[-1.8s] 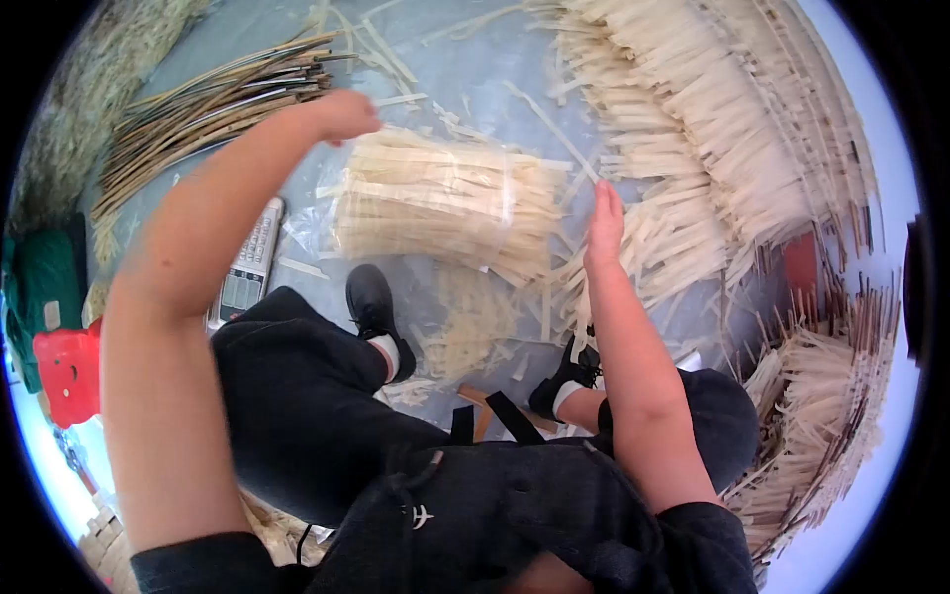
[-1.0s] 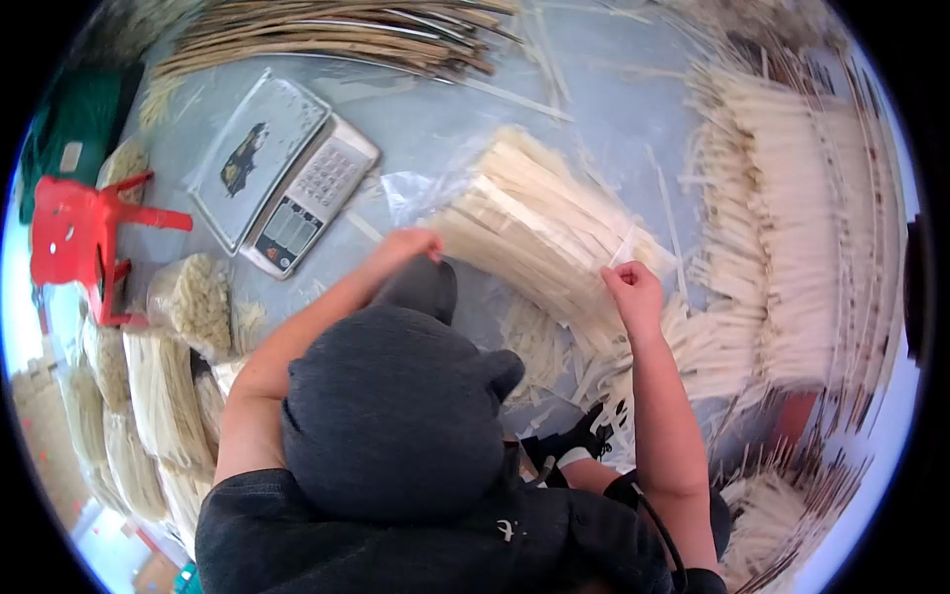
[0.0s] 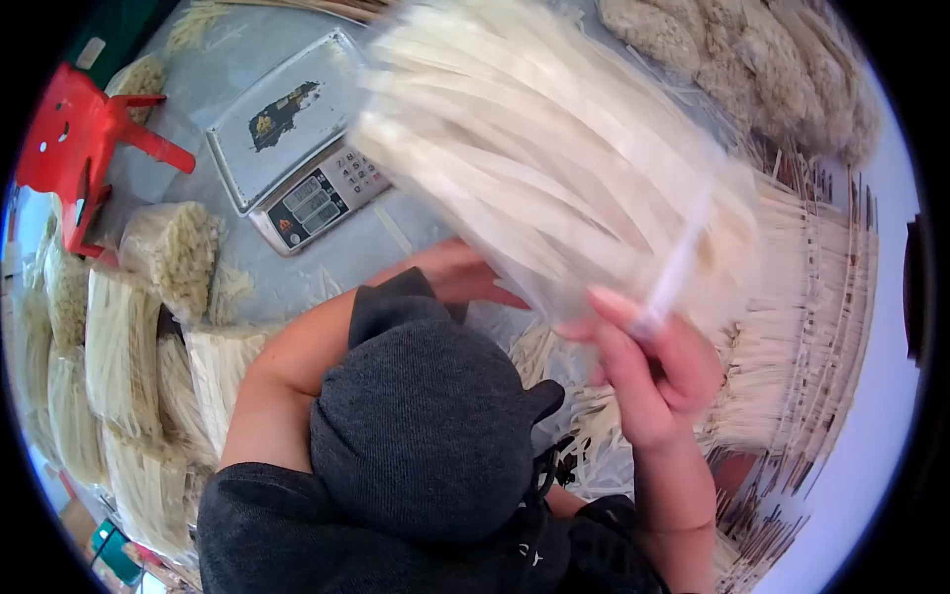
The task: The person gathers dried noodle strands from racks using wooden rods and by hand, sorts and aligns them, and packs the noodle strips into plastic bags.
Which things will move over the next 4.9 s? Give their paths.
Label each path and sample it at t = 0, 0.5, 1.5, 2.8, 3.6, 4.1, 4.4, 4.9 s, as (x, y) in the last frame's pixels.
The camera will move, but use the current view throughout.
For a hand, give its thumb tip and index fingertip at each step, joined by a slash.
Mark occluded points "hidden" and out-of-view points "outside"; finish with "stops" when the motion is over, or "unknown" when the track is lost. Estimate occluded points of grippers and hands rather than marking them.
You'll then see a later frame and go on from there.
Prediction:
clear plastic bag of dried noodles: (552, 163) (288, 117) (273, 104) stops
thick handful of dried noodle strips: hidden hidden hidden (627, 406) (732, 454) (633, 516) (625, 569) outside
left hand: (502, 239)/(539, 231) (254, 165)/(297, 139) (481, 332)/(470, 333) (499, 292)/(493, 298) (760, 512)/(758, 415) (691, 508)/(684, 479) (687, 564)/(699, 520) unknown
right hand: (607, 331)/(597, 289) (322, 218)/(317, 147) (458, 367)/(435, 360) (631, 388)/(642, 394) (739, 449)/(752, 423) (791, 494)/(783, 450) (767, 539)/(752, 484) outside/(749, 568)

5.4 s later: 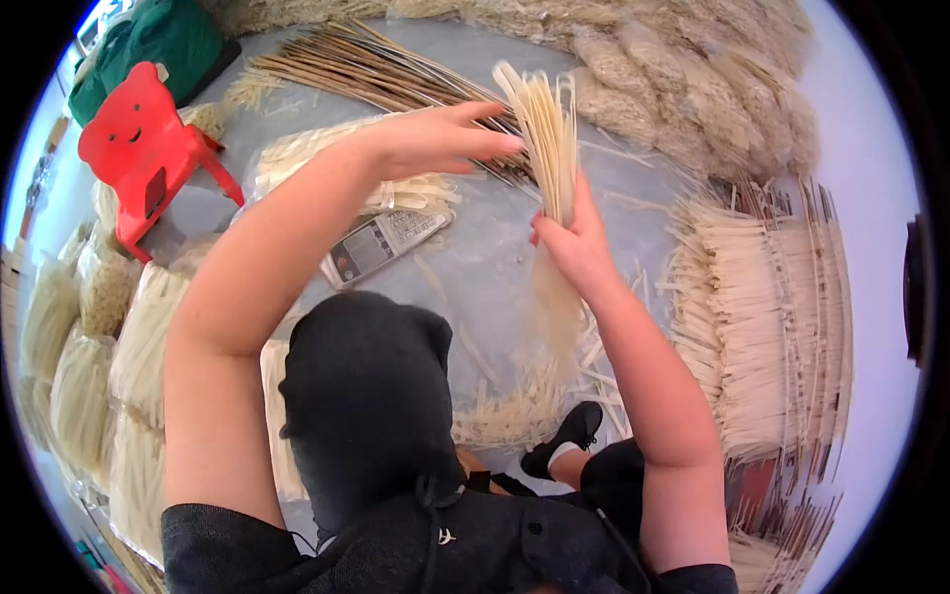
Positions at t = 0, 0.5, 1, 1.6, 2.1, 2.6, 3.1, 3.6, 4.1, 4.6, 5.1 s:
clear plastic bag of dried noodles: (319, 156) (350, 180) (345, 182) (346, 185) (340, 187) (352, 180) stops
thick handful of dried noodle strips: (555, 200) (500, 151) (440, 154) (436, 145) (424, 150) hidden hidden hidden hidden hidden hidden
left hand: (511, 130)/(507, 133) (389, 147)/(373, 147) (353, 136)/(356, 137) (385, 140)/(378, 139) (392, 142)/(384, 142) (394, 129)/(392, 121) (408, 131)/(411, 118) (427, 158)/(434, 151) (526, 169)/(518, 167) (574, 382)/(573, 377) (618, 329)/(610, 321)
right hand: (541, 215)/(560, 157) (494, 163)/(497, 122) (449, 166)/(411, 135) (419, 156)/(387, 131) (473, 127)/(475, 133) (491, 150)/(496, 147) (483, 251)/(481, 252) (538, 266)/(536, 267) (656, 395)/(652, 399) (615, 392)/(616, 392) (683, 337)/(709, 309)

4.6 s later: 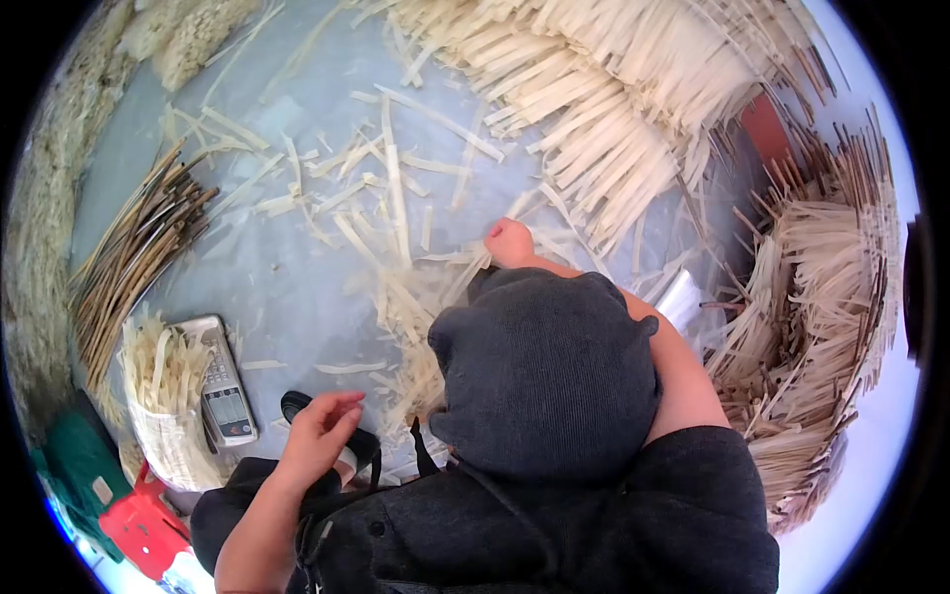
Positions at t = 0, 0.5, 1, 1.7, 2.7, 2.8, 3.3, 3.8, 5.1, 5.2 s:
thin bunch of folded noodle strips: hidden (395, 187) (205, 374) (232, 409) (226, 431) (232, 442) (226, 472) (212, 443) (161, 457) (162, 458)
single dried noodle strip: hidden hidden (166, 349) (290, 408) hidden hidden hidden hidden hidden hidden
left hand: (357, 418)/(359, 399) (304, 352)/(306, 326) (207, 376)/(224, 346) (223, 391)/(238, 383) (198, 419)/(205, 387) (202, 425)/(206, 393) (186, 449)/(190, 424) (189, 419)/(199, 401) (115, 463)/(106, 427) (115, 459)/(108, 427)
right hand: (486, 238)/(490, 232) (412, 191)/(403, 97) (201, 357)/(186, 333) (381, 241)/(366, 235) (175, 386)/(191, 388) (176, 403)/(191, 401) (351, 247)/(366, 244) (338, 277)/(341, 262) (140, 462)/(155, 441) (125, 466)/(136, 440)

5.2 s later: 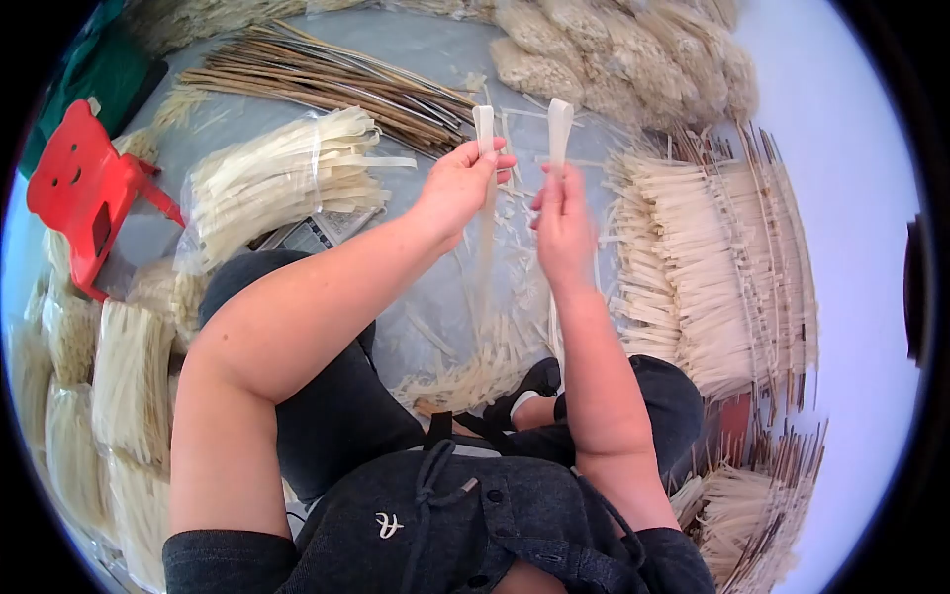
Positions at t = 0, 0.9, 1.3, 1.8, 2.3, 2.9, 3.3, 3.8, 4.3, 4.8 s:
clear plastic bag of dried noodles: (279, 181) (279, 181) (279, 181) (279, 184) (279, 177) (284, 167) (284, 167) (284, 165) (290, 161) (383, 128)
thin bunch of folded noodle strips: (485, 200) (397, 136) (370, 158) (359, 159) (347, 141) (367, 136) (367, 136) hidden hidden hidden
left hand: (498, 151)/(507, 144) (358, 70)/(374, 72) (325, 132)/(333, 133) (306, 161)/(306, 160) (310, 163)/(304, 161) (266, 148)/(262, 145) (285, 151)/(283, 141) (306, 156)/(302, 145) (314, 157)/(311, 149) (351, 93)/(360, 86)
right hand: (549, 178)/(537, 185) (423, 151)/(412, 150) (392, 172)/(388, 174) (394, 159)/(394, 160) (356, 146)/(361, 146) (429, 127)/(434, 109) (464, 128)/(477, 129) (364, 159)/(372, 160) (338, 149)/(357, 148) (405, 85)/(428, 64)

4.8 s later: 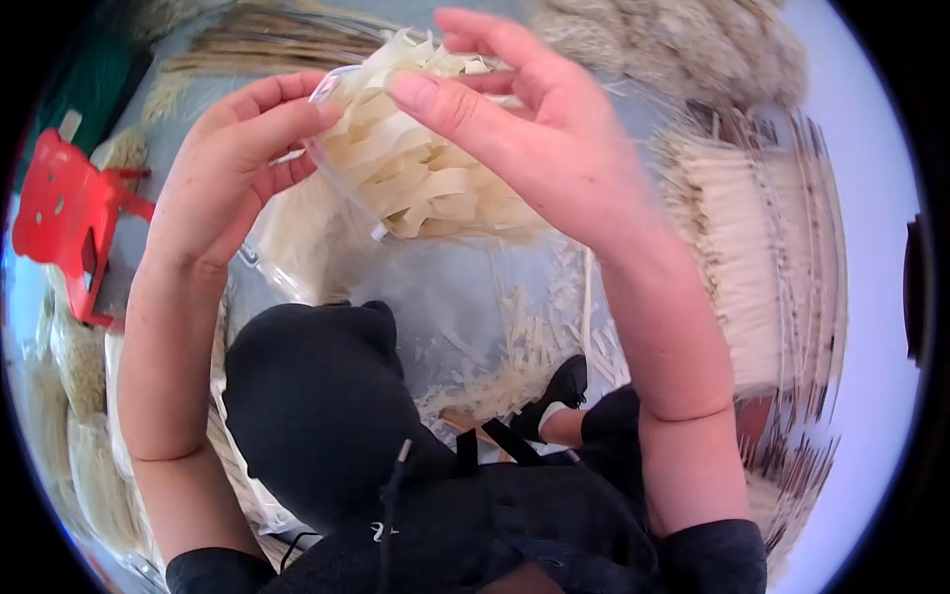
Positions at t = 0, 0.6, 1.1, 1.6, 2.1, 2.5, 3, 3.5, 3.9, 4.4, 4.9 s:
clear plastic bag of dried noodles: (378, 171) (572, 383) (511, 318) (503, 304) (569, 362) (584, 391) (594, 387) (608, 385) (615, 382) (614, 392) (593, 364)
left hand: (318, 106)/(338, 85) (471, 325)/(467, 310) (423, 266)/(414, 258) (414, 254)/(411, 250) (462, 289)/(463, 271) (489, 326)/(485, 305) (487, 339)/(484, 316) (504, 350)/(493, 323) (512, 365)/(507, 329) (523, 379)/(524, 343) (482, 246)/(482, 234)
right hand: (410, 99)/(453, 41) (503, 394)/(496, 340) (548, 304)/(538, 303) (527, 312)/(516, 309) (598, 323)/(601, 320) (602, 355)/(602, 351) (542, 413)/(543, 384) (551, 382)/(555, 375) (543, 382)/(540, 373) (556, 379)/(542, 353) (635, 254)/(606, 243)

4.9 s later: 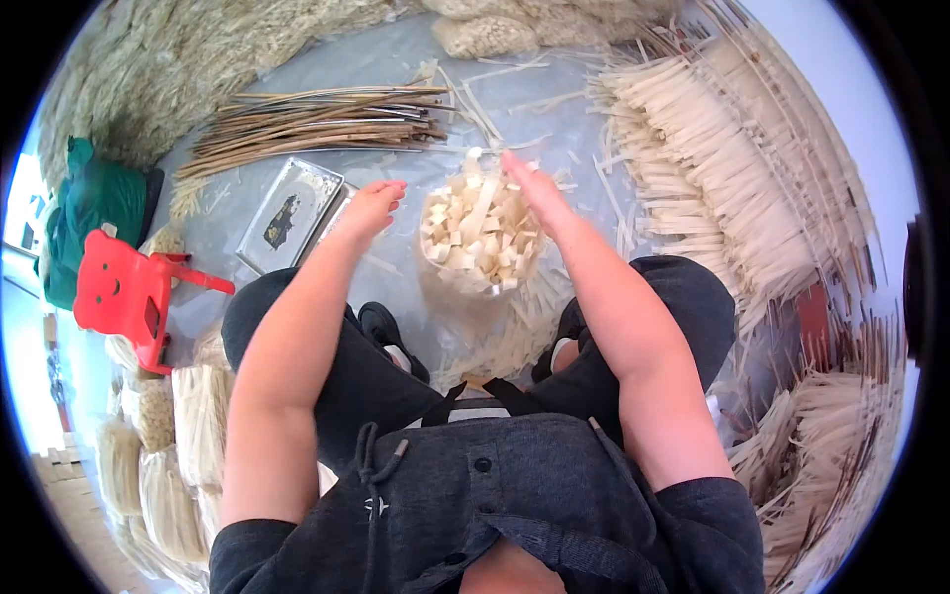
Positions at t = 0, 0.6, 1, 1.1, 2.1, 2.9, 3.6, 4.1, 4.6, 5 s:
clear plastic bag of dried noodles: (478, 235) (466, 294) (453, 313) (451, 313) (450, 308) (445, 304) (433, 312) (445, 306) (452, 288) (428, 247)
left hand: (400, 199)/(405, 195) (424, 254)/(426, 249) (417, 234)/(418, 228) (417, 234)/(418, 227) (426, 212)/(422, 210) (418, 208)/(415, 209) (417, 208)/(416, 210) (409, 237)/(400, 235) (403, 302)/(395, 327) (362, 228)/(362, 254)
right hand: (510, 155)/(507, 166) (470, 198)/(491, 170) (426, 272)/(413, 229) (425, 280)/(410, 238) (441, 256)/(448, 219) (455, 264)/(460, 208) (415, 278)/(408, 221) (453, 266)/(447, 223) (505, 265)/(515, 280) (487, 220)/(492, 242)

